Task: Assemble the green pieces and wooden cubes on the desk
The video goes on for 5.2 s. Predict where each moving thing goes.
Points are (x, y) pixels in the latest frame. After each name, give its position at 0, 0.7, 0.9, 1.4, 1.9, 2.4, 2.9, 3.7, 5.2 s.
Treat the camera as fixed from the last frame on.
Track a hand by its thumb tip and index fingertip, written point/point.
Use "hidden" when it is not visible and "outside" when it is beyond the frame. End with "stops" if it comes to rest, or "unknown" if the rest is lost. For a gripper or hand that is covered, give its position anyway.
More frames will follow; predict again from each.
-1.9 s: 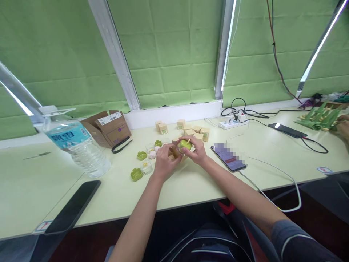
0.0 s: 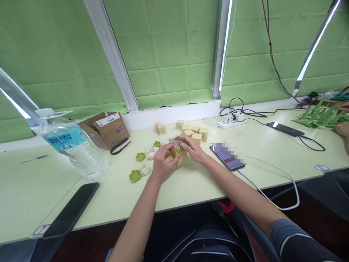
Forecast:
right hand: (181, 144)/(176, 140) (179, 145)/(176, 143) (180, 146)/(176, 143) (180, 148)/(178, 149) (182, 148)/(181, 151) (184, 148)/(183, 151) unknown

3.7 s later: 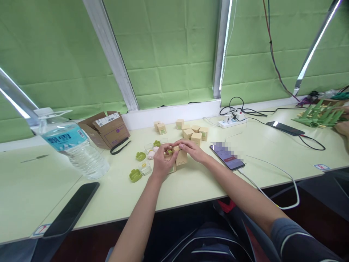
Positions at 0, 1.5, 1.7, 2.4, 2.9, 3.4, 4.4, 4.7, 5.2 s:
small tan cube box: (181, 156) (180, 155) (180, 155) (182, 149) hidden hidden hidden hidden hidden
small tan cube box: (172, 167) (172, 167) (172, 167) (172, 167) (172, 167) (170, 157) (178, 147) stops
left hand: (177, 151)/(172, 148) (176, 151)/(176, 151) (174, 150)/(175, 150) (168, 147)/(172, 148) (167, 147)/(171, 149) (161, 147)/(166, 149) (169, 149)/(170, 143) (171, 149)/(168, 141) (172, 150)/(171, 142)
right hand: (179, 144)/(173, 147) (177, 153)/(174, 146) (177, 153)/(178, 149) (180, 149)/(178, 144) (178, 149)/(176, 147) (171, 166)/(170, 153) (175, 154)/(175, 139) (175, 155)/(172, 139) (179, 152)/(172, 141)

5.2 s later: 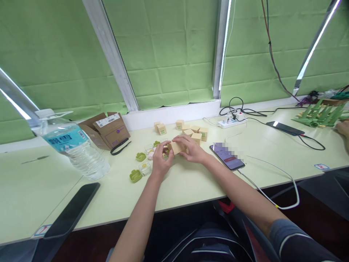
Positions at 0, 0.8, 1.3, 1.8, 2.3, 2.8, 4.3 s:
small tan cube box: (177, 147) (177, 148) (179, 144) (174, 151) (165, 149) (166, 155) (167, 149)
green flower piece in clear case: (172, 152) (172, 152) (172, 152) (172, 152) (172, 152) (176, 154) (177, 147)
left hand: (172, 151)/(171, 143) (166, 153)/(169, 145) (167, 148)/(164, 140) (160, 147)/(162, 154) (148, 145)/(153, 151) (150, 146)/(153, 153) (161, 146)/(164, 143)
right hand: (179, 153)/(172, 141) (183, 151)/(174, 143) (177, 152)/(179, 137) (174, 158)/(174, 143) (171, 156)/(169, 147) (173, 163)/(175, 157) (177, 153)/(174, 142)

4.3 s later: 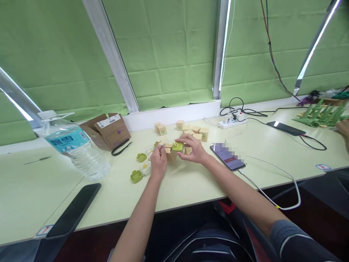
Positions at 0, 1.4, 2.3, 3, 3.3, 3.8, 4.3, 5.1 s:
small tan cube box: (168, 149) (175, 155) (174, 154) (173, 153) (173, 153) (174, 152) (176, 154) (178, 155)
left hand: (162, 147)/(164, 144) (171, 151)/(174, 148) (177, 155)/(175, 149) (180, 156)/(173, 151) (178, 156)/(173, 150) (179, 154)/(173, 151) (179, 154)/(175, 152) (177, 154)/(174, 148)
right hand: (178, 153)/(175, 142) (180, 152)/(176, 147) (181, 148)/(179, 148) (178, 148)/(179, 144) (176, 150)/(179, 143) (174, 153)/(177, 143) (173, 152)/(178, 143) (180, 144)/(175, 144)

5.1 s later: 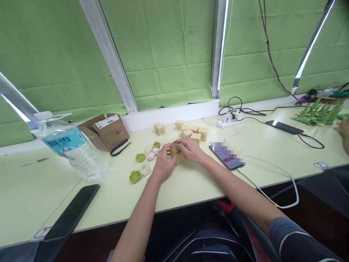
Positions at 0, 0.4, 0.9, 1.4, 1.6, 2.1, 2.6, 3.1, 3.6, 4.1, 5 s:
left hand: (176, 155)/(173, 148) (170, 150)/(171, 149) (171, 151)/(174, 152) (168, 152)/(172, 151) (165, 150)/(167, 149) (169, 149)/(172, 146) (172, 151)/(172, 150) (173, 153)/(174, 152) (174, 153)/(175, 155) stops
right hand: (179, 144)/(174, 144) (179, 146)/(175, 144) (176, 149)/(175, 144) (176, 149)/(180, 147) (177, 146)/(182, 146) (178, 145)/(175, 146) (179, 149)/(176, 148) (180, 152)/(177, 151) (176, 151)/(176, 156) stops

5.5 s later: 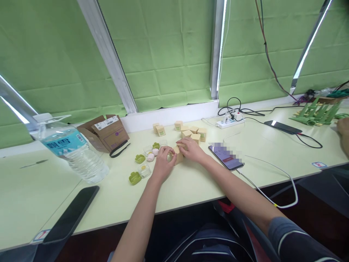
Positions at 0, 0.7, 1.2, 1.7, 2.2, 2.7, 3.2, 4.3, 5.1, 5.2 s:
small tan cube box: (178, 155) (178, 154) (176, 153) (170, 150) (167, 142) (173, 139) (177, 139) stops
left hand: (175, 154)/(175, 154) (173, 158)/(175, 154) (173, 155)/(172, 152) (171, 150)/(167, 150) (168, 150)/(167, 154) (176, 157)/(174, 162) (180, 163)/(179, 167) (182, 167)/(181, 173) (163, 160)/(161, 160) (156, 162)/(153, 159)
right hand: (180, 147)/(176, 144) (188, 147)/(179, 141) (184, 146)/(178, 141) (173, 156)/(170, 143) (171, 149)/(166, 135) (177, 141)/(170, 133) (176, 137)/(169, 136) (171, 154)/(168, 150) (170, 155)/(169, 152) (170, 154)/(169, 153)

